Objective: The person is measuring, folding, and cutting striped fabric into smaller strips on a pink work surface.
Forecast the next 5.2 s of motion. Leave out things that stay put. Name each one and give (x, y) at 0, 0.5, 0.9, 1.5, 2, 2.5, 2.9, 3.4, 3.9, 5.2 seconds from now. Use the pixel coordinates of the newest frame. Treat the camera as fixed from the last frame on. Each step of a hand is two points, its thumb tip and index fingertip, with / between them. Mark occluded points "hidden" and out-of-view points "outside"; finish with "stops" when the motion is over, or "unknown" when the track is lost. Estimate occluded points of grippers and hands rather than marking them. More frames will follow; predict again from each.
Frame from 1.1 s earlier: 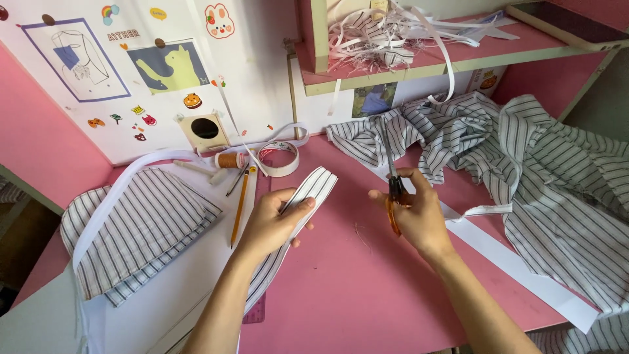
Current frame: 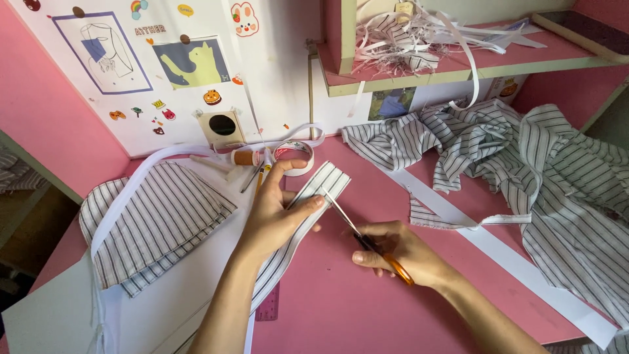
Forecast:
orange-handled scissors: (366, 240) (362, 239) (361, 240) (359, 241) (363, 240) (362, 240) (361, 241) (358, 241) (367, 222) (393, 202)
long striped fabric strip: (286, 246) (287, 254) (283, 257) (279, 258) (283, 254) (286, 261) (285, 263) (283, 261) (283, 264) (275, 258)
left hand: (322, 201)/(308, 168) (326, 217)/(312, 180) (324, 217)/(308, 181) (320, 216)/(306, 180) (320, 203)/(301, 177) (329, 217)/(313, 183) (331, 221)/(317, 187) (332, 217)/(310, 190) (330, 215)/(312, 186) (357, 231)/(368, 218)
right hand: (350, 258)/(346, 234) (349, 261)/(343, 230) (346, 266)/(343, 232) (343, 265)/(340, 231) (345, 259)/(342, 230) (343, 263)/(338, 234) (343, 262)/(338, 235) (340, 261)/(334, 237) (361, 234)/(354, 232) (368, 223)/(372, 199)

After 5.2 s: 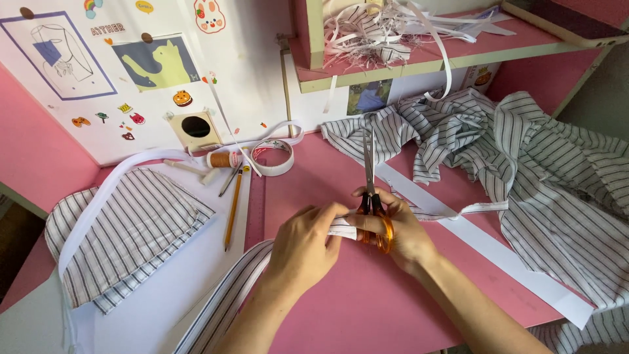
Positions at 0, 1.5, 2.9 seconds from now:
orange-handled scissors: (371, 198) (349, 237) (366, 203)
long striped fabric strip: (253, 264) (263, 267) (283, 271)
left hand: (336, 229)/(346, 215) (316, 213)/(294, 237) (319, 200)/(309, 232)
right hand: (347, 220)/(350, 195) (327, 260)/(321, 235) (341, 225)/(346, 196)

